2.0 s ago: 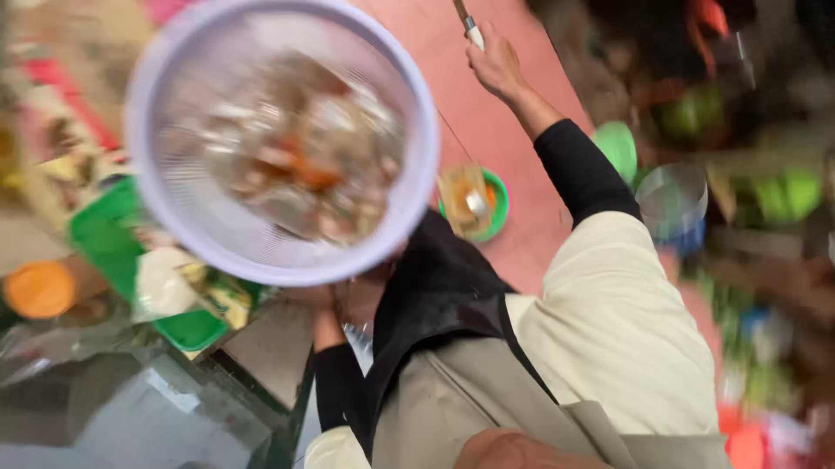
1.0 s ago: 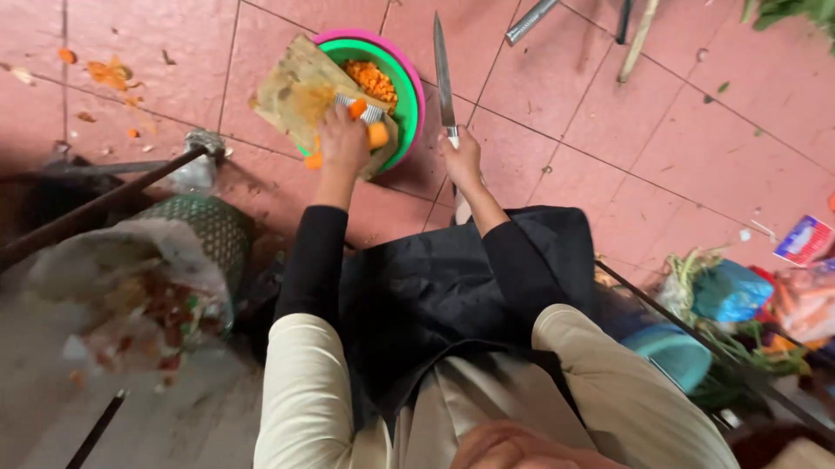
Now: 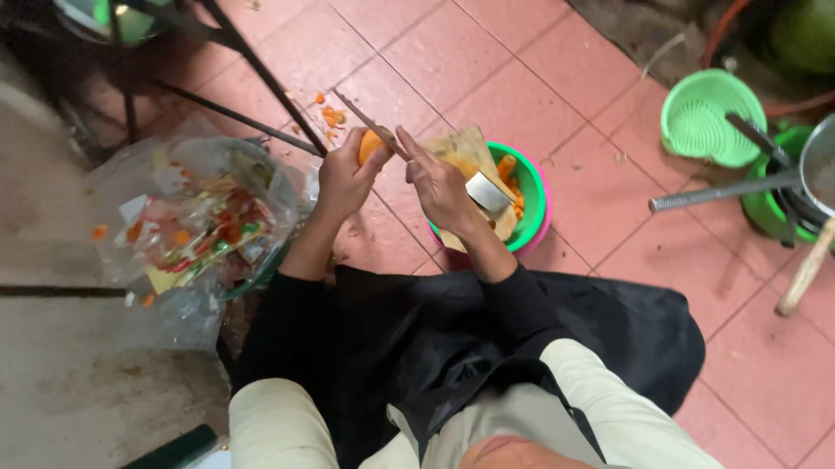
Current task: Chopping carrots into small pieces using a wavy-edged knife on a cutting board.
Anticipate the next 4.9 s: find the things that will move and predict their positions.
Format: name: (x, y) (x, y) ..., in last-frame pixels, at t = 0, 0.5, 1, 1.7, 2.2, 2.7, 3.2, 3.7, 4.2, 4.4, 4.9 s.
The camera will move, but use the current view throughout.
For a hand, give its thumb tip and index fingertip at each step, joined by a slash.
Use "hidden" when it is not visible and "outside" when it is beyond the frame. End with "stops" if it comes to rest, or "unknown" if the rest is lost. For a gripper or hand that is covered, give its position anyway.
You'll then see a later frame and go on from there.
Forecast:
long kitchen knife with white handle: (370, 122) (258, 154) (215, 181) (281, 150) (314, 135) (403, 100) (373, 115) hidden hidden hidden (487, 154)
thick peeled carrot: (370, 146) (277, 186) (240, 200) (293, 219) (304, 209) (368, 154) (367, 146) (310, 154) (351, 138) (414, 150) (461, 163)
left hand: (389, 147)/(375, 131) (323, 196)/(287, 163) (270, 199)/(247, 179) (313, 223)/(307, 203) (348, 221)/(336, 188) (383, 167)/(371, 130) (365, 170)/(363, 132) (304, 176)/(304, 144) (344, 156)/(323, 124) (406, 171)/(399, 139) (457, 185)/(438, 163)
right hand: (408, 159)/(405, 120) (323, 197)/(307, 159) (270, 196)/(253, 170) (274, 202)/(253, 170) (321, 163)/(312, 171) (386, 131)/(386, 115) (394, 147)/(391, 121) (350, 158)/(350, 156) (381, 129)/(390, 129) (483, 145)/(483, 141) (508, 167)/(504, 162)

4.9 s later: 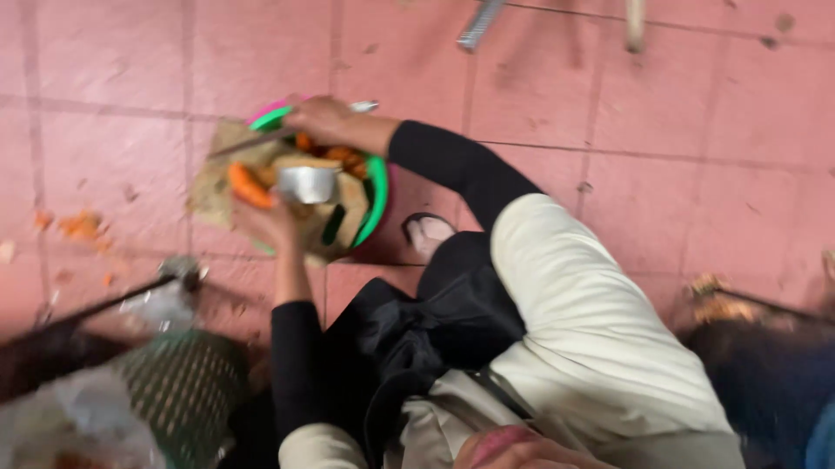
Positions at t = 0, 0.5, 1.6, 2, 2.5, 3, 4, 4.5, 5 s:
long kitchen knife with white handle: (267, 138) hidden (351, 89) (245, 147) (208, 238) (193, 240) outside outside (197, 199)
thick peeled carrot: (249, 185) (235, 187) (248, 220) stops
slender peeled carrot: (305, 142) (305, 142) (323, 141) (277, 200) (232, 214) (228, 219) (156, 439) outside outside
left hand: (274, 194)/(232, 193) (252, 194)/(209, 197) (311, 155)/(300, 141) (256, 175)/(243, 156) (243, 208)/(232, 196) (245, 211)/(226, 200) (157, 412)/(129, 411) outside (145, 454)/(105, 462)
right hand: (301, 131)/(293, 129) (300, 110)/(292, 106) (355, 124)/(350, 110) (286, 164)/(273, 147) (271, 221)/(230, 192) (253, 223)/(222, 201) (114, 446)/(82, 444) outside (259, 195)/(226, 197)

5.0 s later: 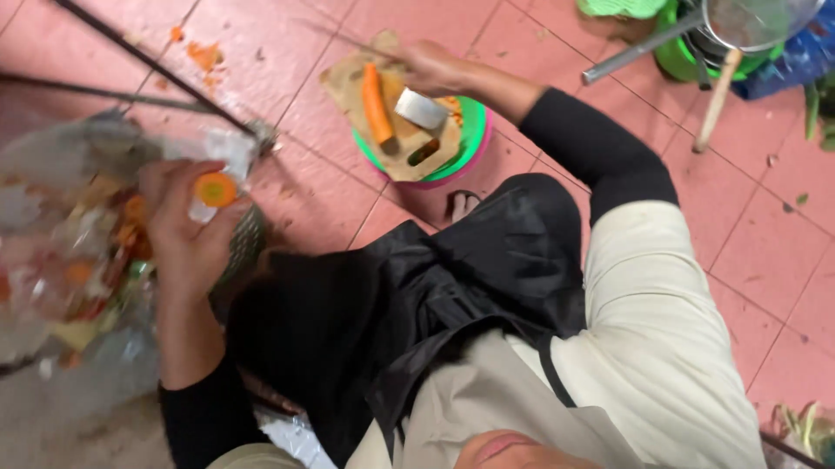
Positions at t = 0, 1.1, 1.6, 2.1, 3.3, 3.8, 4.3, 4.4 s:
long kitchen knife with white handle: (365, 48) (470, 122) (470, 122) (470, 122) (470, 122) (470, 122) hidden hidden
thick peeled carrot: (376, 107) (376, 107) (376, 107) (376, 107) (376, 107) (376, 107) (363, 79) (381, 89)
slender peeled carrot: (214, 190) (402, 107) (412, 100) (416, 103) (408, 116) (407, 94) hidden hidden
wavy-edged cutter with wooden grip: (421, 109) (453, 81) hidden hidden (407, 92) (439, 59) (419, 94) (420, 92)
left hand: (239, 195)/(213, 174) (395, 129)/(383, 117) (388, 125)/(385, 96) (388, 138)/(384, 108) (408, 118)/(400, 114) (412, 118)/(399, 105) (366, 113)/(347, 91) (371, 120)/(357, 99)
right hand: (403, 82)/(376, 68) (456, 91)/(463, 72) unknown

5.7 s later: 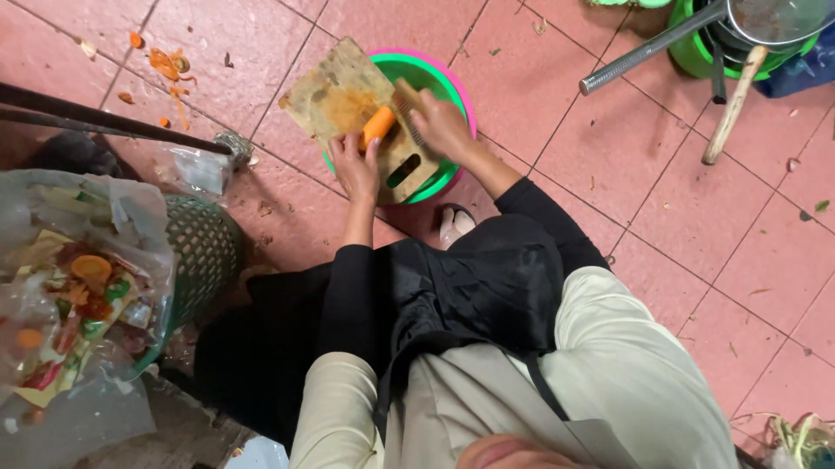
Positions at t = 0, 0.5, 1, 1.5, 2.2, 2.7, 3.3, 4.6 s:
wavy-edged cutter with wooden grip: (407, 104) (363, 111) (364, 105) (367, 111) (393, 107) (371, 123) (383, 114) (377, 102)
left hand: (379, 139)/(359, 130) (372, 136)/(360, 132) (378, 140)/(361, 125) (374, 138)/(357, 123) (375, 131)/(364, 112) (372, 130)/(366, 128) (375, 132)/(364, 122) (370, 119)/(367, 116)
right hand: (409, 114)/(421, 105) (380, 126)/(384, 114) (383, 120)/(385, 107) (379, 119)/(381, 111) (404, 117)/(413, 108) (384, 139)/(390, 124) (395, 132)/(400, 112) (390, 115)/(395, 98)

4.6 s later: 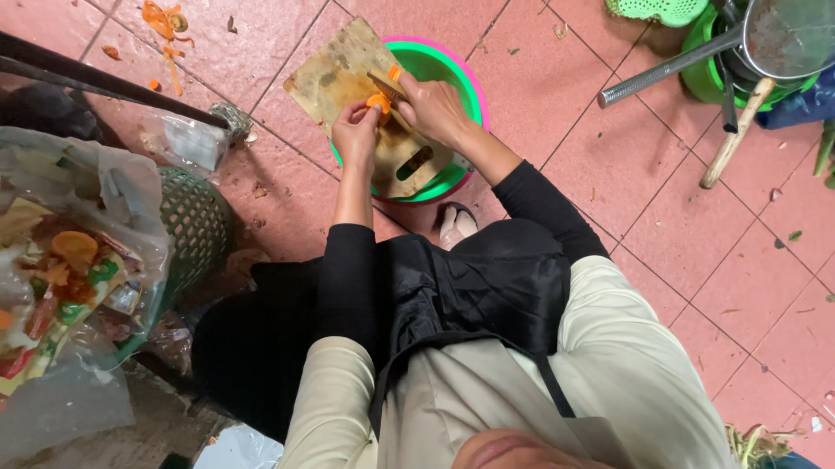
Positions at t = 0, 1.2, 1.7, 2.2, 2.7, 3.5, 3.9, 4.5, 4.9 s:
wavy-edged cutter with wooden grip: (388, 86) (385, 95) (437, 82) (453, 94) (421, 118) (432, 103) (412, 110) (388, 99) (390, 93)
ridged carrot chunk: hidden hidden (368, 75) (349, 65) stops
ridged carrot chunk: hidden hidden (400, 77) (382, 77) (349, 96) stops
ridged carrot chunk: (378, 104) (372, 109) (401, 113) (397, 122) (394, 131) (397, 116) (396, 125) (398, 130) (397, 123)
left hand: (375, 103)/(371, 99) (383, 101)/(378, 98) (403, 120)/(374, 80) (387, 99)/(375, 68) (392, 128)/(398, 111) (399, 125)/(384, 109) (395, 124)/(384, 113) (393, 124)/(384, 114) (390, 110)/(383, 102)
right hand: (399, 101)/(407, 84) (400, 118)/(406, 103) (431, 107)/(429, 71) (450, 109)/(453, 84) (423, 120)/(429, 97) (433, 101)/(431, 89) (419, 119)/(429, 104) (404, 116)/(409, 105) (407, 112)/(410, 99)

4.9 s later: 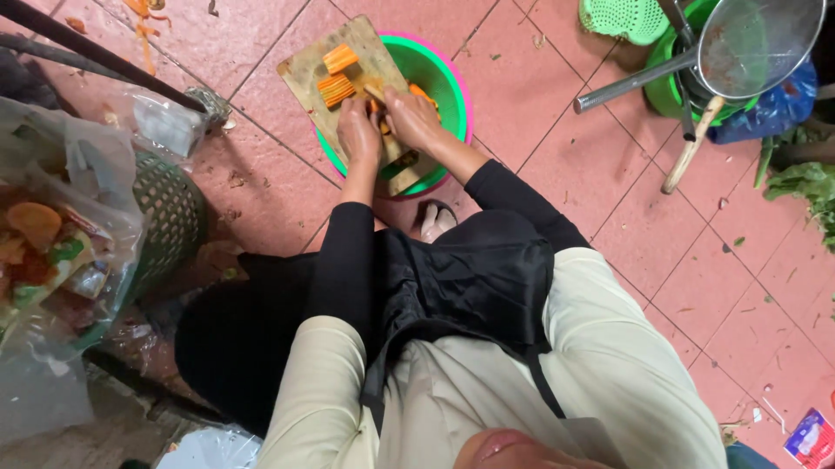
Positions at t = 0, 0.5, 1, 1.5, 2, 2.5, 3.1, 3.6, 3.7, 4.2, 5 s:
wavy-edged cutter with wooden grip: (376, 94) (374, 92) (377, 106) (376, 91) (420, 106) (414, 123) (385, 103) (377, 91) (375, 87) (377, 92) (386, 95)
left hand: (375, 110)/(369, 102) (370, 111)/(364, 104) (372, 115)/(367, 109) (365, 108)/(360, 103) (373, 115)/(389, 96) (376, 134)/(375, 109) (377, 126)/(379, 113) (378, 118)/(382, 104) (377, 116)/(381, 103) (372, 125)/(376, 110) (370, 118)/(373, 107)
right hand: (391, 113)/(395, 101) (383, 108)/(392, 96) (386, 119)/(390, 106) (381, 108)/(379, 97) (417, 106)/(430, 99) (413, 123)/(412, 116) (397, 117)/(403, 108) (395, 111)/(396, 97) (396, 106)/(395, 91) (393, 112)/(394, 103) (391, 109)/(401, 100)

